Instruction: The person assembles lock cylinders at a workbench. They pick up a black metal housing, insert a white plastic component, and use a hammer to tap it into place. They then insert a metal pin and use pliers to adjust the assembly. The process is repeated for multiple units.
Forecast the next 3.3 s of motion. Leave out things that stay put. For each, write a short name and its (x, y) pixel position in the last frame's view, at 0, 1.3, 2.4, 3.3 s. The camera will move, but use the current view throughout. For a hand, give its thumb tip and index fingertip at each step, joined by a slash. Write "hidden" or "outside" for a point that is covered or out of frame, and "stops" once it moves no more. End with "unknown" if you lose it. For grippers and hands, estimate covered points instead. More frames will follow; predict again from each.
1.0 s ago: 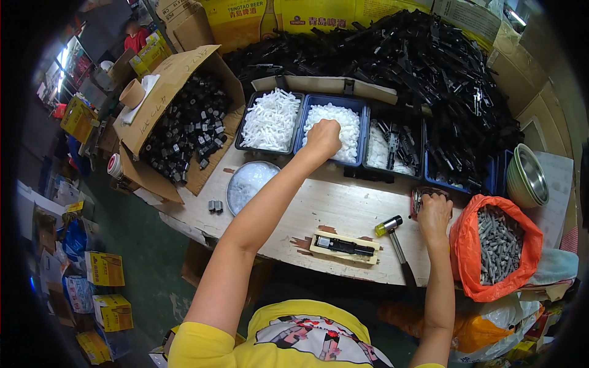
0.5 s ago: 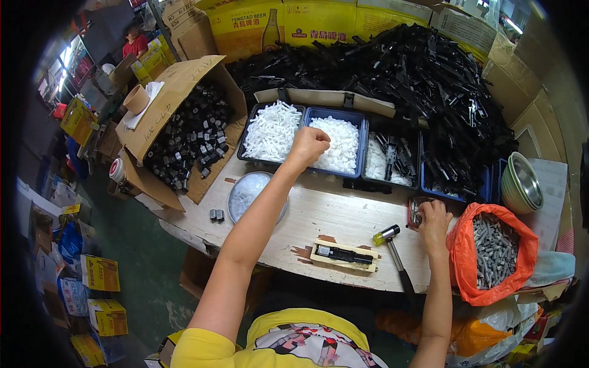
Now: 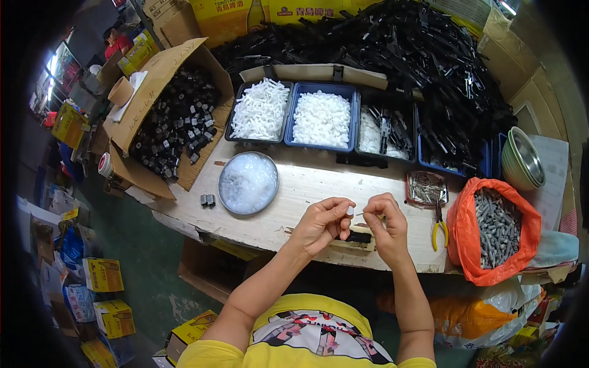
small white plastic component: (350, 211) (341, 222) hidden hidden
left hand: (343, 203)/(352, 206) (338, 227)/(344, 215) (340, 221)/(338, 214) (372, 137)/(373, 138)
right hand: (365, 215)/(369, 213) (346, 226)/(348, 223) (382, 209)/(383, 206) (419, 191)/(419, 186)

